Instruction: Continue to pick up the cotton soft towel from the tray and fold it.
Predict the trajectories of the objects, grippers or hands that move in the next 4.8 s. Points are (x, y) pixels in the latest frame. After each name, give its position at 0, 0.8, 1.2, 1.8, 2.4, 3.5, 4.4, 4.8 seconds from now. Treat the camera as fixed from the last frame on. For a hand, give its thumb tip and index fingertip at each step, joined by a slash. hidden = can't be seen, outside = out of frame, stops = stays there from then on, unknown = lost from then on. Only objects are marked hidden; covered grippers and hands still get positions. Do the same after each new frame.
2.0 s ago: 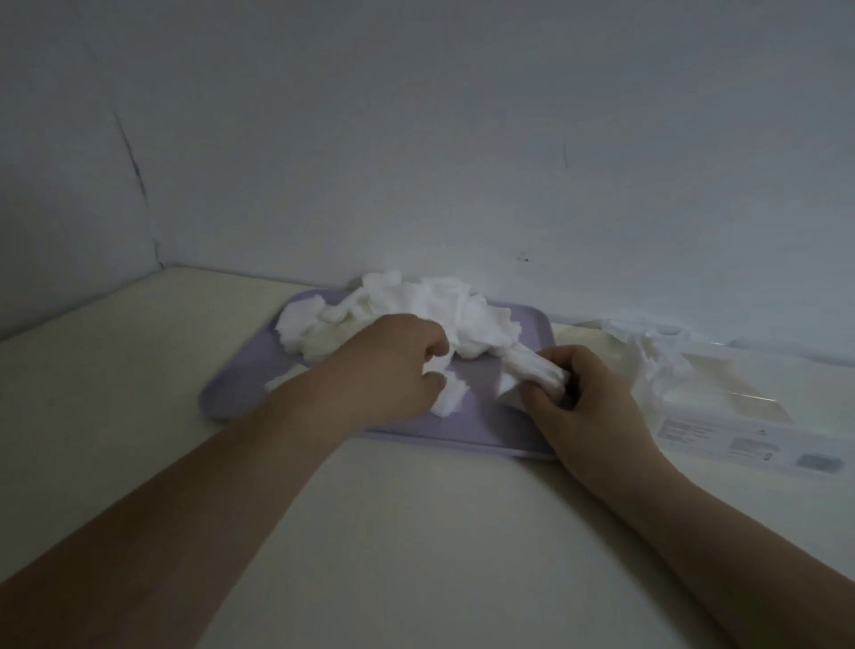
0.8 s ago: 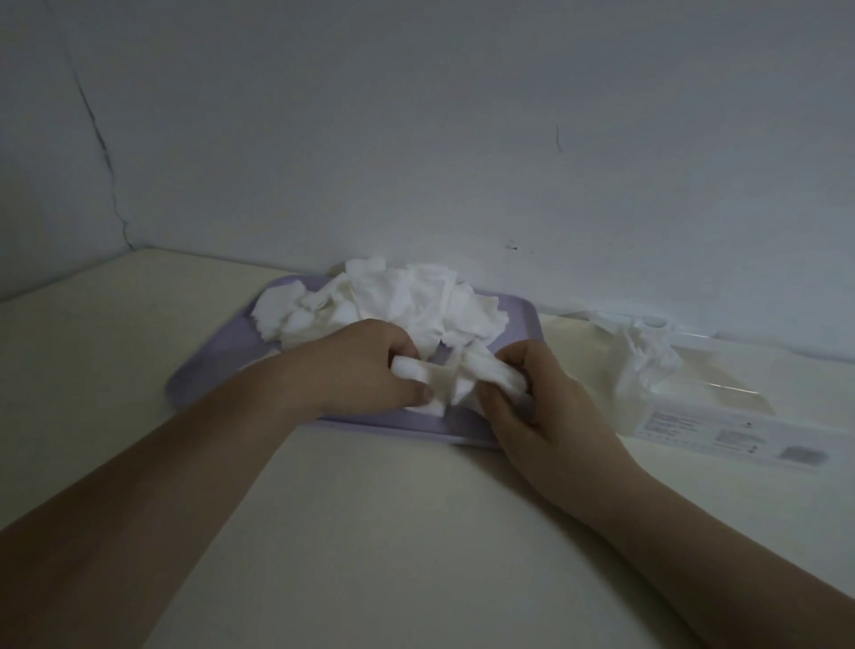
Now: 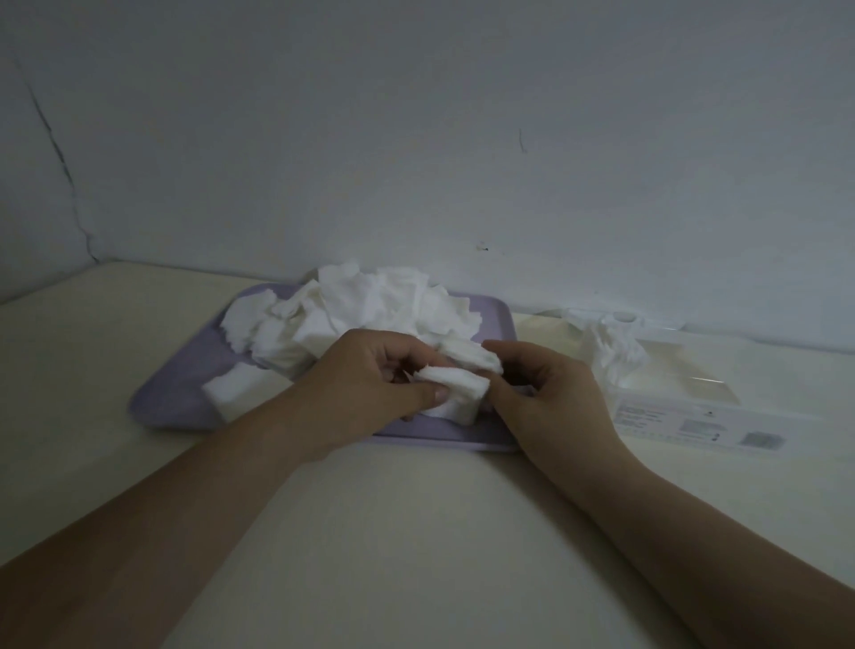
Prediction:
stack of white cotton towels: (470, 356) (455, 380) (450, 372) (541, 332) (523, 331) (484, 340) (482, 350) (499, 347)
white cotton towel: hidden hidden hidden (480, 364) (464, 387) (456, 366) (451, 366) (439, 351)
left hand: (442, 394)/(452, 372) (454, 405)/(442, 346) (454, 391)/(442, 375) (438, 392)/(453, 353) (462, 380)/(453, 341) (444, 369)/(444, 359) (432, 329)/(439, 355) (421, 331)/(419, 353)
right hand: (481, 373)/(475, 351) (477, 400)/(465, 371) (482, 381)/(470, 374) (536, 350)/(555, 329) (521, 346)/(538, 335) (474, 373)/(484, 352) (481, 365)/(483, 358) (497, 346)/(498, 346)

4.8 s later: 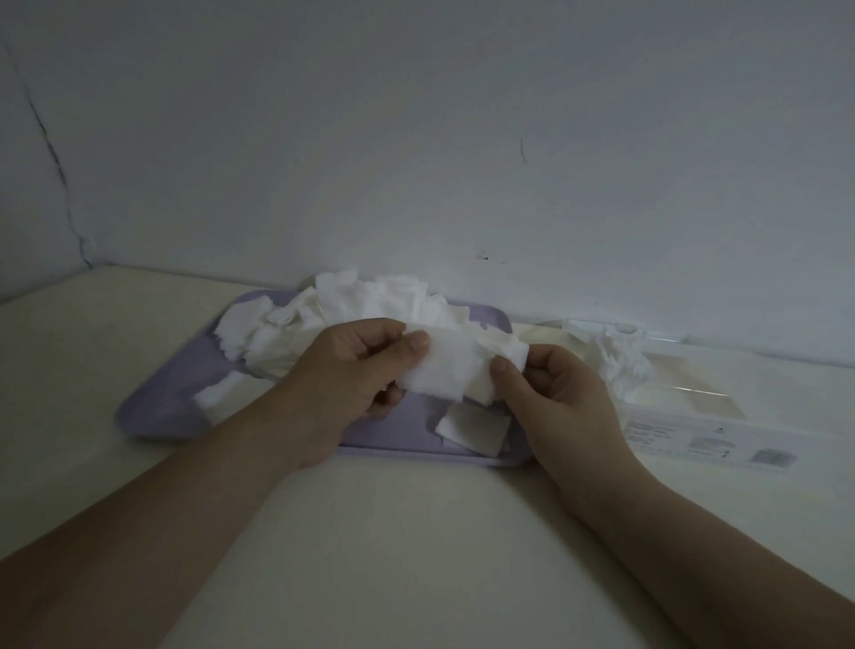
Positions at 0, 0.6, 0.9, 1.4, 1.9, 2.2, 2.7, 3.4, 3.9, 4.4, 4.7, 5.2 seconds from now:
stack of white cotton towels: (500, 359) (469, 370) (517, 358) (525, 355) (489, 360) (478, 364) (478, 366) (488, 352) (469, 374) (470, 382) (457, 391) (459, 396)
white cotton towel: (474, 428) (474, 428) (474, 428) (456, 418) (462, 407) (459, 408) (457, 406) (466, 389) hidden hidden hidden hidden
left hand: (421, 342)/(419, 365) (454, 360)/(428, 370) (478, 410)/(471, 385) (455, 421)/(470, 381) (453, 406)/(455, 380) (454, 406)/(453, 379) (453, 396)/(447, 377) (442, 357)/(446, 363) (451, 384)/(434, 376) (459, 416)/(463, 376) (449, 422)/(449, 397) (348, 364)/(335, 357)
right hand: (498, 358)/(498, 358) (462, 380)/(476, 365) (505, 353)/(532, 348) (515, 352)/(540, 341) (477, 376)/(484, 356) (473, 377)/(478, 366) (478, 377)/(478, 368) (500, 357)/(494, 355) (476, 370)/(482, 364) (486, 416)/(471, 335) (480, 440)/(445, 366) (459, 418)/(465, 362)

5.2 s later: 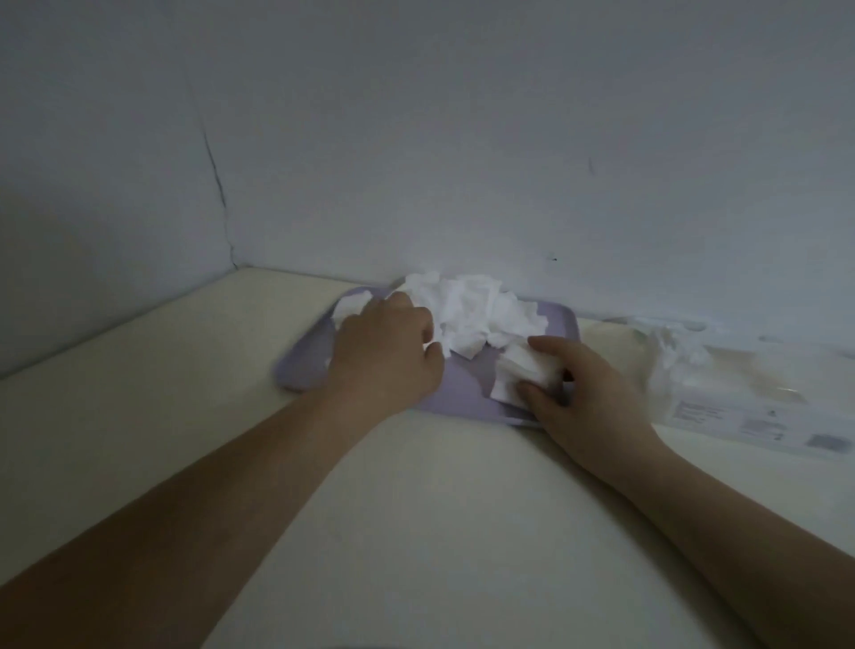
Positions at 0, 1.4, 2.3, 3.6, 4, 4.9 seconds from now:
stack of white cotton towels: (526, 373) (564, 354) (546, 352) (568, 346) (573, 347) (538, 358)
small wad of white cotton towels: hidden (480, 339) (521, 377) hidden hidden hidden
white cotton towel: hidden (501, 379) hidden (520, 379) (516, 377) (522, 383)
left hand: (438, 343)/(427, 337) (477, 330)/(468, 323) (514, 393)/(516, 363) (503, 371)/(500, 355) (504, 389)/(505, 364) (513, 387)/(512, 375)
right hand: (526, 391)/(533, 346) (554, 364)/(588, 322) (552, 385)/(553, 343) (559, 373)/(590, 311) (565, 368)/(606, 315) (530, 382)/(550, 341)

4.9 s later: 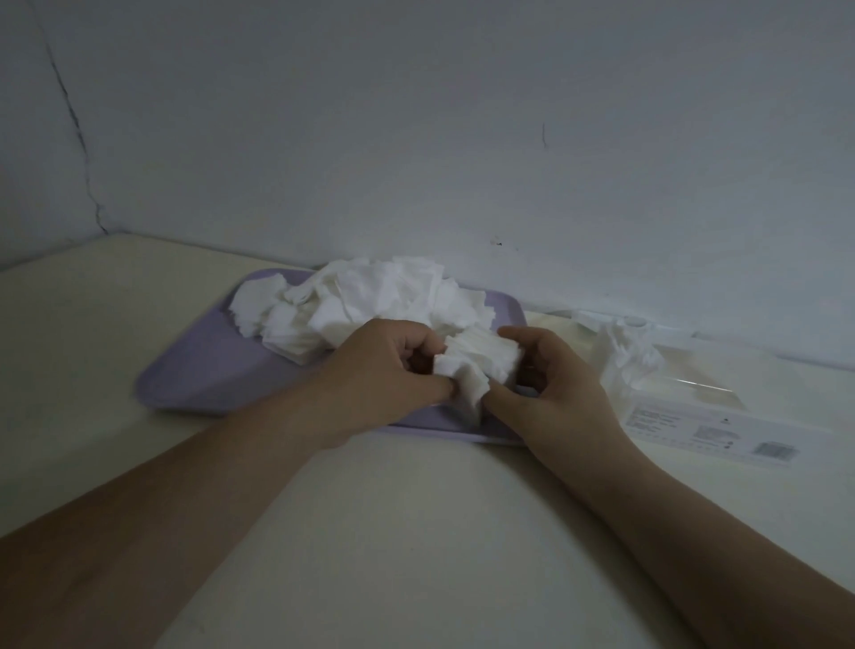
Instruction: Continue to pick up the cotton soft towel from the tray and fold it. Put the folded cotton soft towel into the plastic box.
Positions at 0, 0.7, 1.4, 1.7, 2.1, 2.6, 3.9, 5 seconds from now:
stack of white cotton towels: (484, 356) (476, 364) (454, 358) (467, 361) (555, 302) (782, 327) (706, 379) (668, 359)
left hand: (454, 390)/(452, 376) (467, 401)/(455, 327) (465, 398)/(451, 376) (472, 397)/(477, 361) (540, 321)/(541, 286) (641, 329)/(644, 307) (664, 363)/(660, 351) (427, 357)/(419, 314)
right hand: (475, 386)/(497, 336) (486, 404)/(486, 343) (493, 414)/(460, 324) (492, 413)/(472, 314) (557, 322)/(528, 300) (752, 324)/(771, 345) (685, 359)/(716, 361) (487, 394)/(496, 329)

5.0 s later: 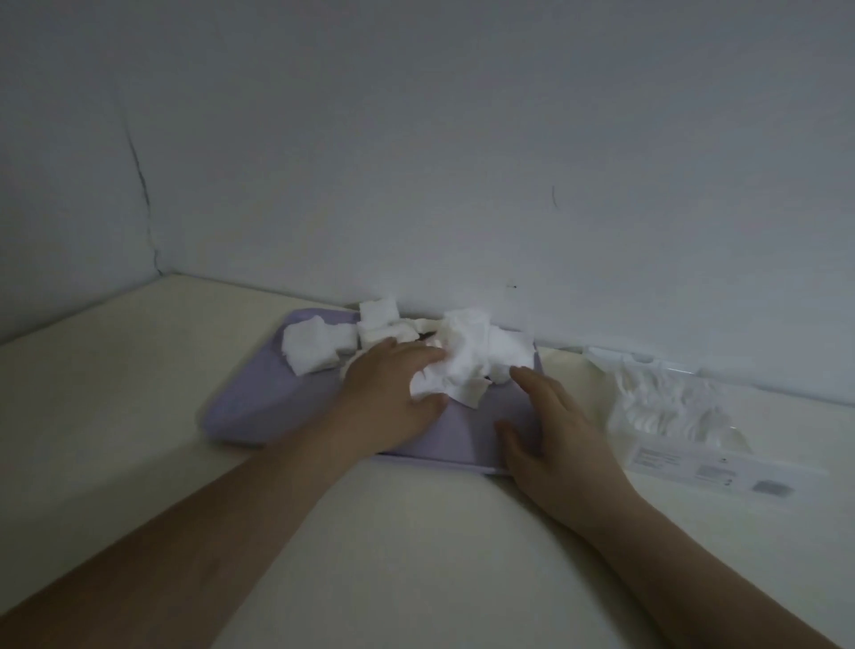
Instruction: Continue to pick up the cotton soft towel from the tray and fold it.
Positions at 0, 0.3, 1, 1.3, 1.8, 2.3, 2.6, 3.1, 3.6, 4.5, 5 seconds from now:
folded white cotton towels: hidden hidden (489, 385) (490, 396) (496, 383) (499, 420) (498, 416) (499, 419) (531, 395) stops
left hand: (450, 397)/(442, 356) (458, 376)/(446, 344) (471, 393)/(487, 381) (470, 395)/(475, 381) (464, 377)/(468, 368) (490, 411)/(485, 404) (484, 406)/(483, 401) (483, 420)/(478, 413) (470, 412)/(478, 382) (475, 396)/(461, 391) (495, 412)/(477, 398)
right hand: (504, 431)/(511, 372) (506, 434)/(484, 391) (499, 414)/(528, 352) (496, 417)/(511, 418) (528, 393)/(530, 402) (520, 410)/(507, 401) (524, 407)/(503, 399) (521, 424)/(499, 386) (545, 403)/(534, 382) (548, 399)/(540, 389) (541, 397)/(539, 388)

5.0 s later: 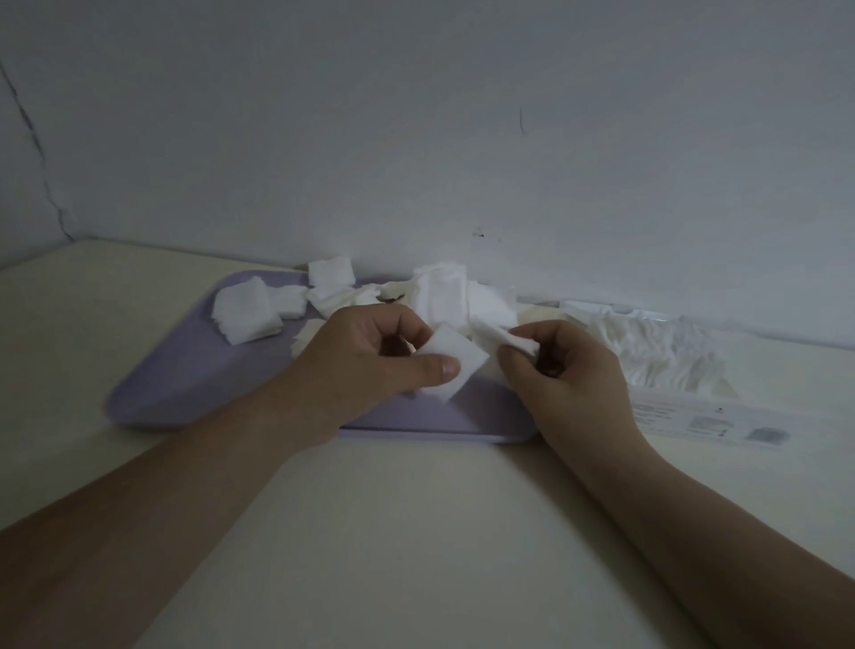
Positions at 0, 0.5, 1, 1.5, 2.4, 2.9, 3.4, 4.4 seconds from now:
folded white cotton towels: (504, 345) (493, 361) (476, 356) (463, 386) (468, 356) (461, 364) (468, 371) (485, 362)
white cotton towel: (452, 361) (440, 372) (452, 384) hidden hidden hidden hidden hidden
left hand: (461, 369)/(441, 355) (445, 389)/(450, 332) (440, 379)/(462, 332) (453, 387)/(453, 330) (426, 338)/(426, 348) (428, 348)/(439, 350) (447, 375)/(453, 365) (403, 357)/(384, 289)
right hand: (514, 350)/(511, 340) (498, 361)/(496, 350) (486, 366)/(474, 358) (478, 362)/(460, 358) (500, 351)/(508, 368) (483, 362)/(492, 366) (472, 372)/(480, 350) (490, 359)/(492, 371)

